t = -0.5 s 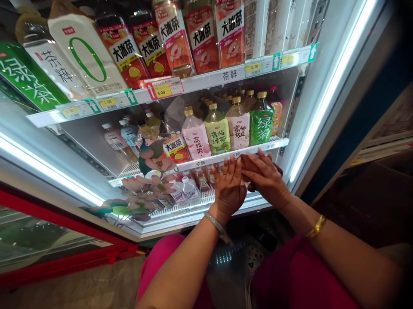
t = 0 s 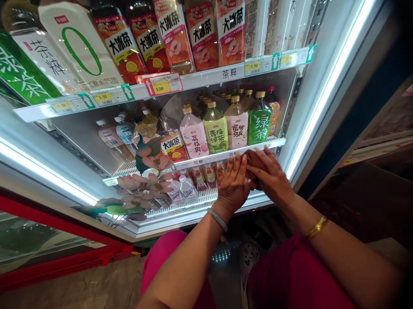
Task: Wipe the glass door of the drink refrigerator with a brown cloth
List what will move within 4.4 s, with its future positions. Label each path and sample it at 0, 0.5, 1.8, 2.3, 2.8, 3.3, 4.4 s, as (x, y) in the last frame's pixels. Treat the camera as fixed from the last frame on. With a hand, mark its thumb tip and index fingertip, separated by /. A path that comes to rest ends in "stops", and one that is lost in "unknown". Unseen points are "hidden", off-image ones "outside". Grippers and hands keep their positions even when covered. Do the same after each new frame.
brown cloth: (256, 163) (255, 159) (256, 151) (256, 150) (262, 143) (259, 122) (259, 99)
left hand: (243, 178)/(244, 157) (243, 179)/(246, 157) (246, 175)/(249, 155) (246, 169)/(247, 146) (234, 160)/(237, 133) (221, 154)/(226, 124) (206, 147)/(205, 110)
right hand: (259, 173)/(249, 166) (262, 171)/(254, 158) (264, 163)/(262, 145) (262, 161)/(260, 142) (262, 152)/(260, 129) (259, 131)/(259, 103) (254, 120)/(253, 97)

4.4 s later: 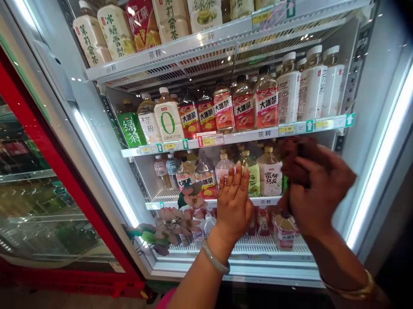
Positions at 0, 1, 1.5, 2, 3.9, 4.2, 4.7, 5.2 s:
brown cloth: (297, 163) (296, 167) (285, 173) (282, 171) (266, 178) (247, 192) (232, 182) (229, 179)
left hand: (241, 197)/(246, 170) (231, 201)/(231, 175) (228, 203)/(226, 177) (228, 203)/(225, 178) (225, 202)/(218, 176) (227, 201)/(217, 174) (224, 198)/(213, 172) (221, 194)/(212, 169)
right hand: (292, 179)/(291, 162) (286, 188)/(286, 169) (277, 191)/(273, 177) (277, 189)/(270, 171) (276, 182)/(260, 173) (240, 201)/(226, 194) (238, 205)/(228, 195) (233, 204)/(223, 192)

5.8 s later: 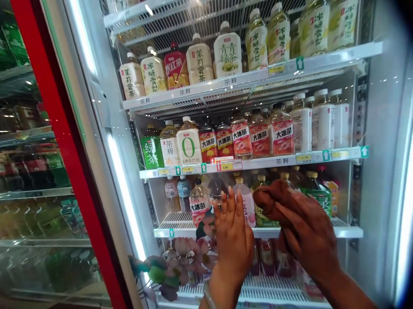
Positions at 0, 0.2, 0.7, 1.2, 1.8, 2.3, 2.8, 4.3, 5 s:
brown cloth: (272, 199) (264, 187) (293, 170) (329, 160) (342, 156) (370, 121) (394, 95) (404, 37) (363, 25)
left hand: (239, 223)/(239, 194) (243, 219)/(245, 193) (275, 193)/(280, 162) (310, 184)/(315, 149) (312, 170)/(323, 137) (328, 149)/(340, 114) (354, 133)/(364, 95) (331, 63)/(340, 22) (344, 54)/(344, 7)
right hand: (283, 220)/(277, 206) (276, 210)/(266, 191) (309, 194)/(301, 175) (341, 186)/(336, 164) (348, 175)/(346, 156) (383, 136)/(378, 115) (401, 114)/(396, 92) (409, 36)/outside (343, 51)/(341, 13)

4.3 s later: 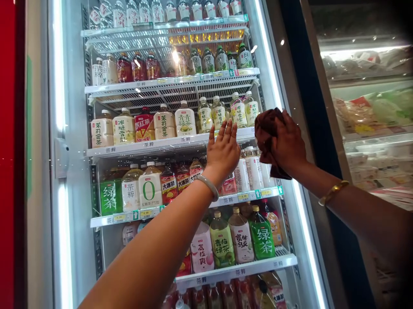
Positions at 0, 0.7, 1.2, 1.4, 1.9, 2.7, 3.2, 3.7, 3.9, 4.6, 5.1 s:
brown cloth: (268, 136) (244, 132) (239, 143) (235, 148) (226, 144) (217, 136) (214, 135) (202, 134) (217, 150) (194, 129) (194, 128)
left hand: (237, 145)/(237, 125) (237, 146)/(232, 124) (258, 136)/(246, 114) (243, 145)/(238, 127) (249, 149)/(236, 130) (225, 140)/(226, 122) (221, 141)/(223, 120) (210, 138)/(210, 116) (224, 157)/(231, 138) (204, 135)/(202, 114) (202, 136)/(200, 115)
right hand: (270, 135)/(271, 116) (240, 141)/(233, 124) (248, 125)/(239, 112) (243, 128)/(234, 117) (233, 136)/(227, 122) (236, 136)/(226, 119) (237, 136)/(226, 120) (235, 137)/(226, 123) (235, 137)/(227, 124) (234, 138)/(227, 123) (214, 136)/(211, 120)

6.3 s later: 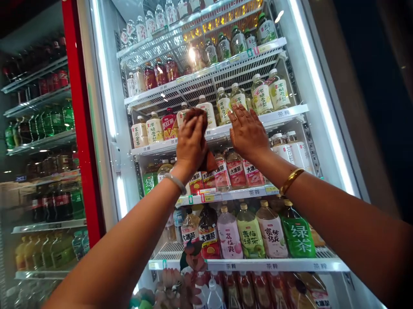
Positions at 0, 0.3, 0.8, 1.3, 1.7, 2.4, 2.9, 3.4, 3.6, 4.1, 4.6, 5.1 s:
brown cloth: (197, 130) (216, 146) (204, 140) (189, 139) (164, 139) (166, 143) (152, 144) (127, 150) (146, 154) (147, 154) (137, 163) (129, 174)
left hand: (205, 140)/(207, 120) (221, 151)/(227, 134) (205, 146)/(213, 130) (193, 145)/(195, 127) (171, 143)/(167, 125) (167, 146)/(170, 131) (157, 145)/(160, 130) (139, 152)/(136, 137) (148, 154)/(147, 140) (150, 154)/(147, 139) (148, 166)/(141, 150) (141, 176)/(137, 161)
right hand: (231, 129)/(226, 111) (229, 133)/(223, 117) (227, 136)/(221, 118) (204, 138)/(204, 119) (181, 142)/(178, 127) (178, 145)/(175, 130) (162, 145)/(158, 130) (153, 151)/(151, 138) (152, 151)/(151, 137) (152, 152)/(151, 137) (152, 152)/(150, 138) (163, 173)/(156, 161)

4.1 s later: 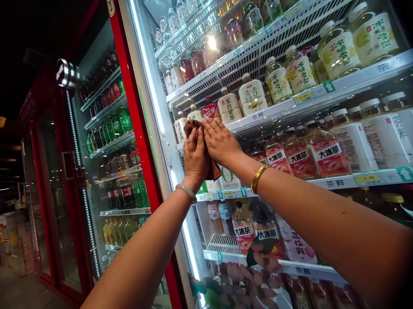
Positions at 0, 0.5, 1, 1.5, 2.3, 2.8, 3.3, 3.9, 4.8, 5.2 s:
brown cloth: (199, 142) (191, 153) (185, 164) (198, 172) (228, 163) (278, 161) (301, 158) (295, 161) (305, 157) (317, 167)
left hand: (201, 143)/(198, 126) (200, 156)/(193, 139) (195, 165)/(190, 150) (214, 182)/(206, 163) (242, 175)/(229, 156) (275, 176)/(264, 151) (284, 180)/(272, 157) (284, 173)/(276, 148) (297, 180)/(285, 156) (303, 188)/(295, 165)
right hand: (206, 138)/(201, 125) (206, 138)/(200, 125) (220, 160)/(209, 148) (231, 175)/(218, 162) (268, 177)/(254, 163) (284, 185)/(284, 160) (303, 173)/(296, 155) (300, 191)/(289, 172) (312, 182)/(303, 169) (323, 194)/(314, 181)

